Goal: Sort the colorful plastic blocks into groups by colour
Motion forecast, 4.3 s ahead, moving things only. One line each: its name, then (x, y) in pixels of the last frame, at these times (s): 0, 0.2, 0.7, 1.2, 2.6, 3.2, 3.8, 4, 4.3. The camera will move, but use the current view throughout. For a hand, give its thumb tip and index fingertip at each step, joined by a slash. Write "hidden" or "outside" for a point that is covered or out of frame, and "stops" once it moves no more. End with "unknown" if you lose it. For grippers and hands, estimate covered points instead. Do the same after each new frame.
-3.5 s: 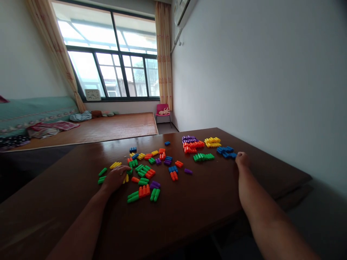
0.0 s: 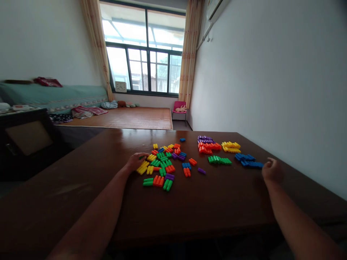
blue plastic block: (186, 165) (186, 165) (186, 165) (183, 167) (257, 160) hidden hidden hidden hidden
blue plastic block: (183, 154) (183, 154) (183, 154) (183, 154) (183, 154) (183, 154) (182, 155) (183, 153) (224, 143)
right hand: (265, 160)/(262, 154) (235, 152)/(233, 148) (184, 150)/(181, 149) (182, 168)/(185, 164) (259, 157)/(262, 160) (234, 153)/(233, 150) (183, 158)/(184, 155) (184, 155)/(184, 152) (227, 145)/(228, 142)

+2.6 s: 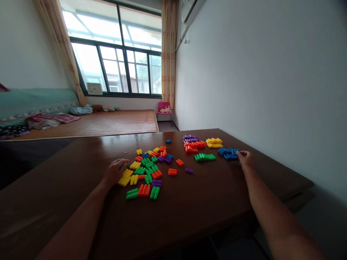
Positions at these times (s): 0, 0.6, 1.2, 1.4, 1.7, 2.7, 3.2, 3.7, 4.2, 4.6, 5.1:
blue plastic block: (170, 157) (170, 157) (168, 158) (169, 156) (208, 140) (237, 155) (239, 156) hidden hidden hidden hidden
left hand: (127, 163)/(130, 162) (128, 164)/(132, 163) (128, 165)/(132, 165) (128, 165)/(132, 165) (128, 165)/(131, 164) (128, 165)/(130, 165) (127, 166)/(131, 165) (138, 170)/(140, 164) (134, 166)/(136, 166) (129, 161)/(135, 160) (134, 170)/(137, 162)
right hand: (238, 150)/(241, 152) (218, 149)/(217, 146) (170, 160)/(171, 158) (171, 158)/(171, 155) (211, 142)/(211, 139) (241, 155)/(241, 155) (247, 156)/(246, 152) (241, 153)/(239, 144) (203, 155)/(198, 152) (167, 142)/(167, 139) (169, 145)/(167, 142)

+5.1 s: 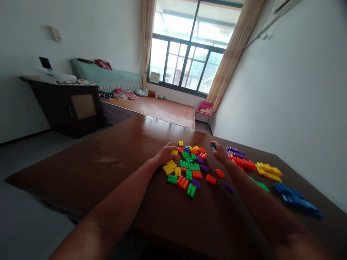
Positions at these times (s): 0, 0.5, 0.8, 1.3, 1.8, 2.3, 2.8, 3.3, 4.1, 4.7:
blue plastic block: (213, 146) (279, 171) (338, 208) (319, 192) hidden hidden hidden hidden hidden hidden
blue plastic block: (187, 149) (187, 149) (187, 149) (187, 149) (187, 149) (187, 149) (188, 147) (281, 167) (301, 189) (308, 193)
left hand: (176, 157)/(179, 151) (175, 150)/(177, 147) (175, 150)/(174, 148) (174, 151)/(173, 148) (177, 152)/(176, 150) (171, 151)/(174, 150) (172, 151)/(175, 151) (173, 151)/(174, 149) (175, 151)/(174, 149) (188, 157)/(192, 157)
right hand: (212, 148)/(210, 143) (281, 174)/(283, 170) (339, 209)/(346, 213) (322, 195)/(325, 198) (297, 182)/(297, 184) (202, 160)/(199, 158) (189, 149)/(189, 146) (275, 165)/(278, 165) (306, 185)/(304, 187) (207, 167)/(204, 164)

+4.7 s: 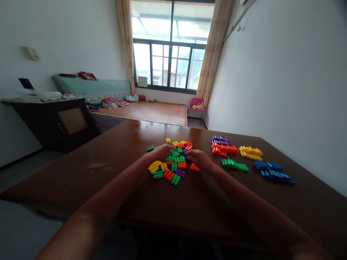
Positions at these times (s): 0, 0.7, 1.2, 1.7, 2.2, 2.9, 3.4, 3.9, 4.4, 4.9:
green plastic block: hidden (189, 152) (200, 145) (239, 159) (244, 165) (244, 167) (244, 167) (244, 167) (244, 167) hidden
green plastic block: hidden (176, 155) (176, 150) (220, 154) (224, 158) (219, 161) (219, 161) (219, 161) hidden hidden
green plastic block: hidden hidden hidden hidden hidden hidden (180, 161) (181, 160) (200, 152) (237, 173)
green plastic block: hidden hidden hidden hidden hidden hidden hidden (175, 157) (175, 153) (230, 181)
left hand: (172, 152)/(177, 152) (175, 156)/(178, 153) (178, 154)/(179, 149) (219, 158)/(220, 152) (226, 163)/(227, 158) (192, 148)/(194, 147) (174, 163)/(178, 158) (171, 159)/(177, 158) (174, 157)/(178, 150) (228, 186)/(230, 177)
right hand: (190, 158)/(187, 156) (189, 155)/(187, 150) (202, 145)/(200, 141) (241, 159)/(241, 157) (238, 159)/(237, 159) (225, 158)/(223, 153) (221, 159)/(218, 154) (181, 163)/(180, 158) (202, 153)/(200, 149) (236, 171)/(234, 169)

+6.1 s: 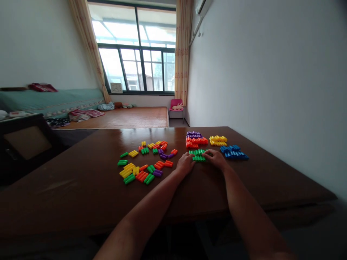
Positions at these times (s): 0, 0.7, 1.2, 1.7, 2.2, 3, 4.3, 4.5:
green plastic block: (151, 169) (151, 169) (153, 165) (211, 158) (212, 161) (213, 158) hidden hidden
green plastic block: (149, 178) (148, 177) (147, 176) (168, 166) (208, 164) hidden hidden hidden
left hand: (195, 163)/(196, 158) (152, 172)/(155, 164) (145, 183)/(152, 173) (165, 170)/(172, 164) (206, 164)/(210, 163) (211, 162)/(213, 162) (127, 188)/(133, 177) (129, 186)/(134, 179)
right hand: (204, 155)/(205, 156) (169, 163)/(168, 161) (154, 169)/(150, 166) (210, 159)/(212, 159) (217, 161)/(215, 159) (216, 161)/(214, 157) (153, 156)/(154, 152) (152, 155)/(151, 151)

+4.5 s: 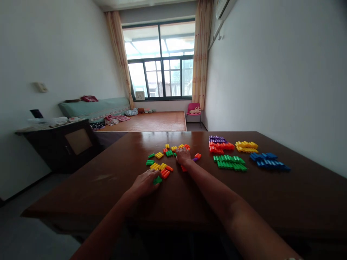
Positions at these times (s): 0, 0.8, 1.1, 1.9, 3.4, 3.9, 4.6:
green plastic block: (176, 155) (248, 165) (250, 166) (247, 165) hidden hidden hidden
green plastic block: (157, 180) (213, 159) (212, 162) (214, 167) hidden hidden hidden
left hand: (159, 184)/(162, 178) (217, 164)/(213, 160) (213, 168)/(213, 161) (210, 171)/(216, 165) (159, 150)/(161, 149) (153, 157)/(155, 157) (152, 159)/(153, 155)
right hand: (177, 156)/(176, 153) (250, 168)/(251, 166) (249, 169)/(248, 166) (248, 170)/(248, 166) (240, 160)/(235, 155) (172, 156)/(165, 153) (172, 160)/(172, 154)

